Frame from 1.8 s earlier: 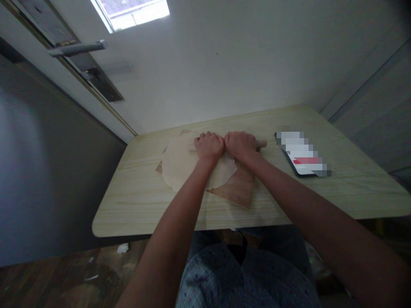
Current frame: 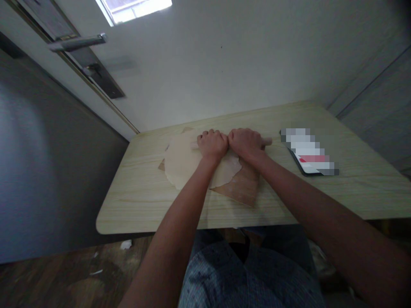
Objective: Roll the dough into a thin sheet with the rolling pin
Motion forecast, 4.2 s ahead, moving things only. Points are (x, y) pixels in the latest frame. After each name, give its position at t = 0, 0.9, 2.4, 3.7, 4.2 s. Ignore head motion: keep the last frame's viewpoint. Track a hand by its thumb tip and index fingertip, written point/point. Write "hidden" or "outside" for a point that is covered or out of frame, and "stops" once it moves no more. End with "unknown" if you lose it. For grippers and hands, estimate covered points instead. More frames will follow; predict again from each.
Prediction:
left hand: (221, 135)/(219, 137) (221, 135)/(218, 138) (222, 141)/(214, 137) (221, 122)/(217, 125) (223, 132)/(218, 135)
right hand: (232, 133)/(234, 137) (232, 135)/(234, 140) (231, 141)/(232, 139) (229, 121)/(232, 125) (232, 132)/(232, 136)

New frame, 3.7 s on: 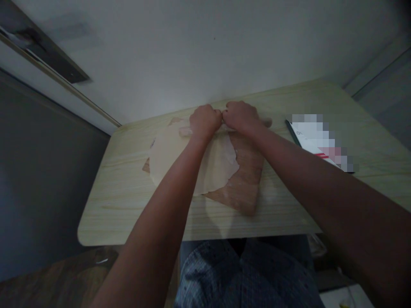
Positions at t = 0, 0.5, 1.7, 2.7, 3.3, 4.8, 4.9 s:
wooden rolling pin: (225, 127) (226, 133) (228, 153) (228, 139) (229, 145) stops
left hand: (214, 111)/(211, 114) (217, 124)/(212, 127) (220, 147)/(211, 146) (219, 125)/(215, 131) (220, 135)/(216, 138) stops
right hand: (224, 109)/(228, 114) (227, 123)/(229, 127) (230, 148)/(232, 147) (233, 127)/(234, 132) (233, 135)/(233, 139) stops

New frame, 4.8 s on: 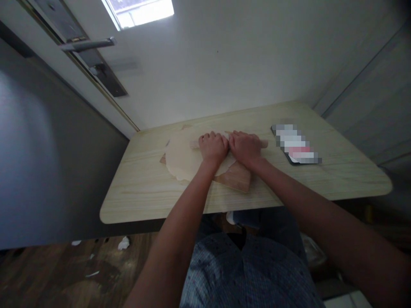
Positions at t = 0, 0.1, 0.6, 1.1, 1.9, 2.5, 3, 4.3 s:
right hand: (232, 137)/(232, 139) (232, 137)/(232, 139) (231, 137)/(232, 140) (231, 129)/(232, 133) (232, 128)/(232, 134) (231, 133)/(233, 138) (231, 131)/(232, 137) (232, 128)/(232, 134)

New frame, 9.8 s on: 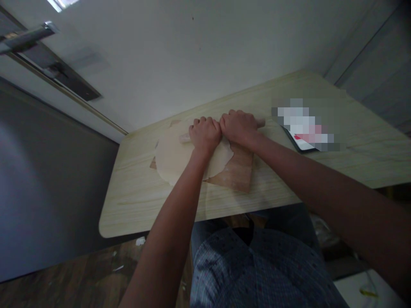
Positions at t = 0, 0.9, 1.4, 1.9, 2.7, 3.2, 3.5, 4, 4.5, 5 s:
wooden rolling pin: (222, 130) (222, 130) (222, 130) (222, 130) (223, 130) (223, 130) (222, 130) (222, 130) (223, 136) (223, 139)
left hand: (214, 120)/(212, 125) (213, 117)/(210, 114) (214, 114)/(213, 116) (214, 113)/(213, 116) (215, 118)/(213, 123) (215, 118)/(213, 123) (215, 118)/(214, 119) (216, 117)/(211, 120) (218, 126)/(214, 128) (219, 134)/(210, 124)
right hand: (222, 119)/(225, 122) (220, 117)/(224, 122) (221, 117)/(225, 122) (221, 117)/(225, 121) (220, 114)/(226, 120) (221, 114)/(225, 121) (223, 116)/(226, 121) (221, 115)/(224, 120) (223, 127)/(226, 130) (223, 133)/(224, 130)

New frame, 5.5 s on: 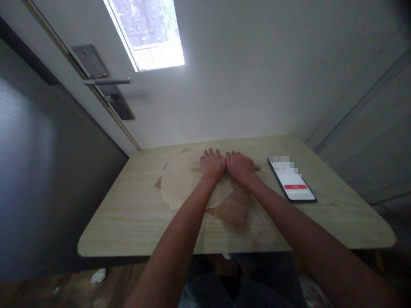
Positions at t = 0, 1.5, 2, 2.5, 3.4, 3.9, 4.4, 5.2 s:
wooden rolling pin: (225, 167) (225, 175) (224, 177) (225, 175) (225, 177) (223, 174) (224, 170) (224, 177)
left hand: (221, 156)/(217, 152) (223, 174)/(217, 174) (223, 172)/(216, 165) (223, 171)/(218, 169) stops
right hand: (227, 157)/(227, 158) (226, 175)/(225, 168) (226, 174)/(225, 168) (228, 173)/(225, 168) (227, 176)/(226, 168) (226, 173)/(223, 168) (226, 168)/(223, 163) (230, 173)/(225, 167)

